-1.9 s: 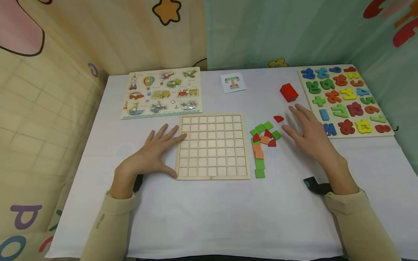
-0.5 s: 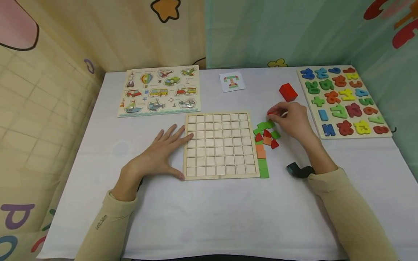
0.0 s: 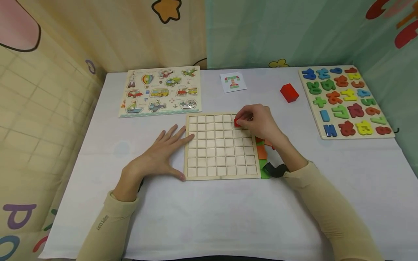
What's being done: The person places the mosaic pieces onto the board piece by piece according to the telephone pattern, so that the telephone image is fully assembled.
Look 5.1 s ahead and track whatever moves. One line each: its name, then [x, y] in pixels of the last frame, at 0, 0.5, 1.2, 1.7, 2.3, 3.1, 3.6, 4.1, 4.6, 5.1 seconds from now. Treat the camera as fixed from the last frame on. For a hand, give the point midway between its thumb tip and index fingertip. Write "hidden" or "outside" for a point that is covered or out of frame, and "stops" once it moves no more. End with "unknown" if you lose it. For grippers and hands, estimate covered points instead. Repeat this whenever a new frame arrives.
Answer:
red quarter-circle tile: [259, 140] [259, 140] [259, 140] [259, 140] [258, 133] [260, 124] [258, 118] [244, 112] [208, 114] [193, 117]
right hand: [236, 120] [234, 124] [240, 120] [260, 119] [256, 134] [257, 126] [257, 121] [241, 117] [203, 121] [189, 123]

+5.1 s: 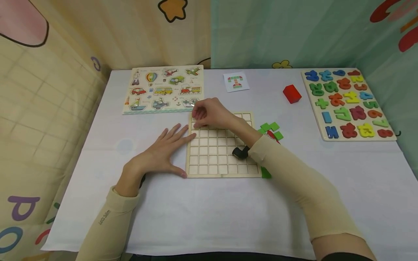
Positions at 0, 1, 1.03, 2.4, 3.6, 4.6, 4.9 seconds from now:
red quarter-circle tile: [197, 115] [204, 126] stops
green square tile: [265, 127] [265, 127] [265, 127] [265, 127] [265, 127] [265, 123] [246, 129]
right hand: [192, 122] [201, 126] [201, 126] [260, 120] [263, 129] [263, 121] [248, 127]

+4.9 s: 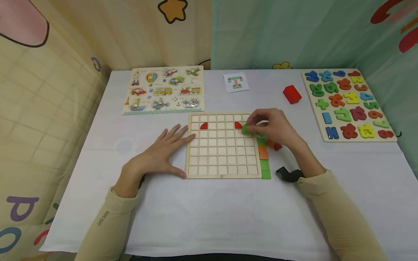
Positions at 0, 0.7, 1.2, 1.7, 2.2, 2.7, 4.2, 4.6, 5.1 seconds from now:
green square tile: [246, 129] [237, 136] [237, 135] stops
green square tile: hidden hidden hidden hidden hidden hidden [261, 126] [239, 123] [209, 132]
right hand: [248, 127] [238, 135] [238, 137] [238, 136] [241, 136] [238, 136] [261, 127] [240, 125] [209, 132]

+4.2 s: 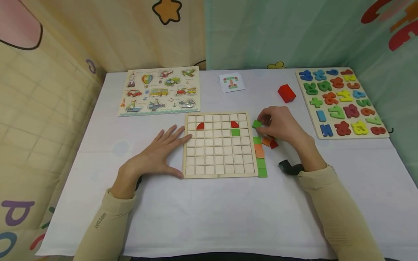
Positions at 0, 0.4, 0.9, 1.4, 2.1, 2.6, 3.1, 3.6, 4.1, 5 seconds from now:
green square tile: [257, 125] [235, 122] [205, 131] [200, 133] stops
green square tile: [275, 126] [275, 126] [275, 126] [275, 126] [275, 126] [275, 126] [275, 126] [275, 126] [273, 127] [246, 117]
right hand: [257, 126] [235, 124] [205, 132] [199, 134] [197, 137] [207, 131] [241, 120] [269, 120] [272, 125] [246, 113]

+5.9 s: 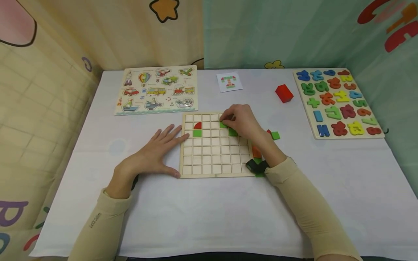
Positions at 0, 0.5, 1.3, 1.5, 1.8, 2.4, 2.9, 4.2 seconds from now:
green square tile: [276, 136] [276, 136] [276, 136] [276, 136] [273, 134] [276, 134] [258, 122] [214, 125]
right hand: [221, 120] [226, 121] [246, 119] [260, 122] [272, 131] [274, 134] [258, 119] [215, 123]

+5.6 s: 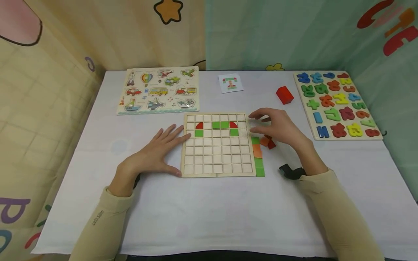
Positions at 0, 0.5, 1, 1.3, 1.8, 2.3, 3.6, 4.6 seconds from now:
red quarter-circle tile: [268, 136] [268, 136] [268, 135] [269, 134] [265, 134] [239, 147] [226, 149] [226, 149]
right hand: [250, 124] [260, 131] [268, 134] [268, 134] [265, 132] [239, 146] [232, 145] [259, 139]

